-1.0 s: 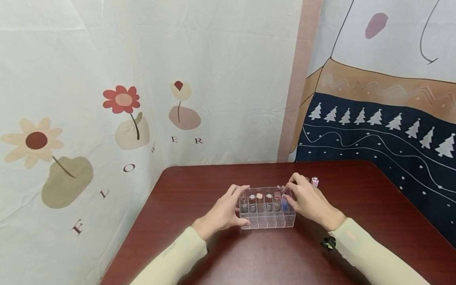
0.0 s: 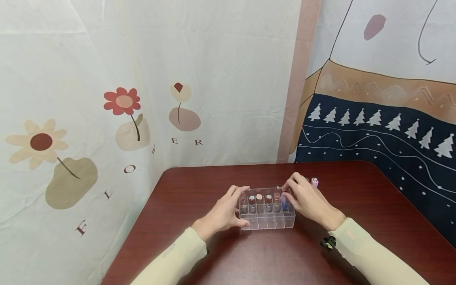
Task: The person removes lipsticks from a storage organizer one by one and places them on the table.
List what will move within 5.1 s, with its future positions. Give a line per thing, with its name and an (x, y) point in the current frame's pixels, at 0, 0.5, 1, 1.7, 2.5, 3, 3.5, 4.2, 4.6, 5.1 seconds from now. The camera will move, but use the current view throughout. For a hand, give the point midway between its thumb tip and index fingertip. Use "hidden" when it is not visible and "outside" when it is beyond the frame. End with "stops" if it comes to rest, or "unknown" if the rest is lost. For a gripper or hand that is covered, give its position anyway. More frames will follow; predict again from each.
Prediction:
pink and blue gradient lipstick: (284, 202) (284, 200) (285, 196) (286, 191) (299, 183) (311, 178) (321, 174) (329, 174) (329, 178) (326, 183)
right hand: (278, 194) (278, 191) (279, 189) (282, 183) (298, 175) (309, 170) (319, 165) (326, 165) (325, 170) (321, 176)

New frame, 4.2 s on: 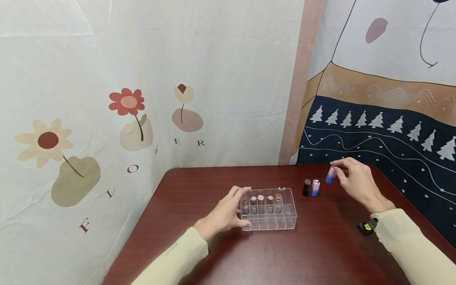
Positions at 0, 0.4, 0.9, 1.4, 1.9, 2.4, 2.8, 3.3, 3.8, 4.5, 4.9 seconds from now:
pink and blue gradient lipstick: (331, 175) (331, 179) (328, 185) stops
right hand: (328, 167) (326, 172) (322, 177) (321, 179) (320, 181) (319, 181) (319, 180) (319, 176) (312, 175) (299, 179) (286, 187)

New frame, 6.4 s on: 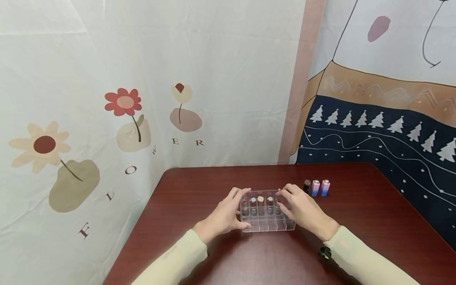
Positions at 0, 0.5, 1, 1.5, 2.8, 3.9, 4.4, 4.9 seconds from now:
translucent rose-gold lipstick: (279, 204) (278, 204) (279, 204) (278, 203) (280, 200) (291, 186) (300, 182) (310, 178)
right hand: (272, 202) (271, 201) (272, 202) (272, 201) (275, 195) (289, 183) (298, 179) (309, 173)

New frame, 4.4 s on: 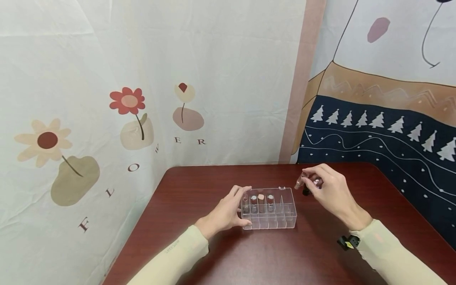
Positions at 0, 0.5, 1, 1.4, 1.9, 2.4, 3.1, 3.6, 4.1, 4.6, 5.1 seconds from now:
translucent rose-gold lipstick: (301, 180) (310, 177) (322, 174) (329, 172) (340, 171) (342, 178) (336, 187) stops
right hand: (299, 178) (310, 172) (322, 168) (329, 165) (338, 166) (339, 173) (333, 181) (330, 181) (330, 180) (325, 176) (304, 180)

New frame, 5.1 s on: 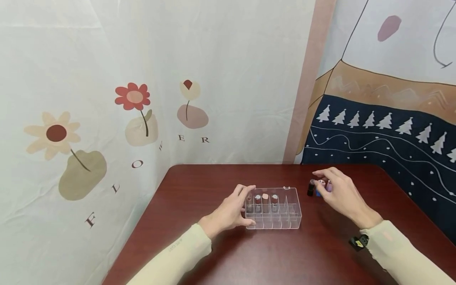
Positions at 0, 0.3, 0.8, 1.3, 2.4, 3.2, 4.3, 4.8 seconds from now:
right hand: (309, 180) (297, 186) (284, 193) (273, 198) (269, 200) (269, 200) (269, 199) (271, 197)

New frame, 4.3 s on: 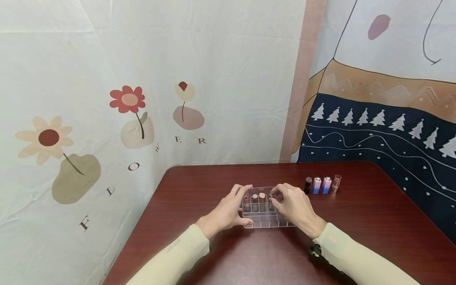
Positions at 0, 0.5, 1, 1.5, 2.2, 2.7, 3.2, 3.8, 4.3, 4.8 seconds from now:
clear lipstick with silver base: (272, 201) (272, 199) (274, 196) (277, 193) (285, 187) (291, 184) (299, 182) (308, 182) (311, 186) (311, 189)
right hand: (266, 198) (267, 196) (269, 192) (272, 188) (281, 183) (287, 181) (296, 178) (304, 179) (307, 181) (306, 186)

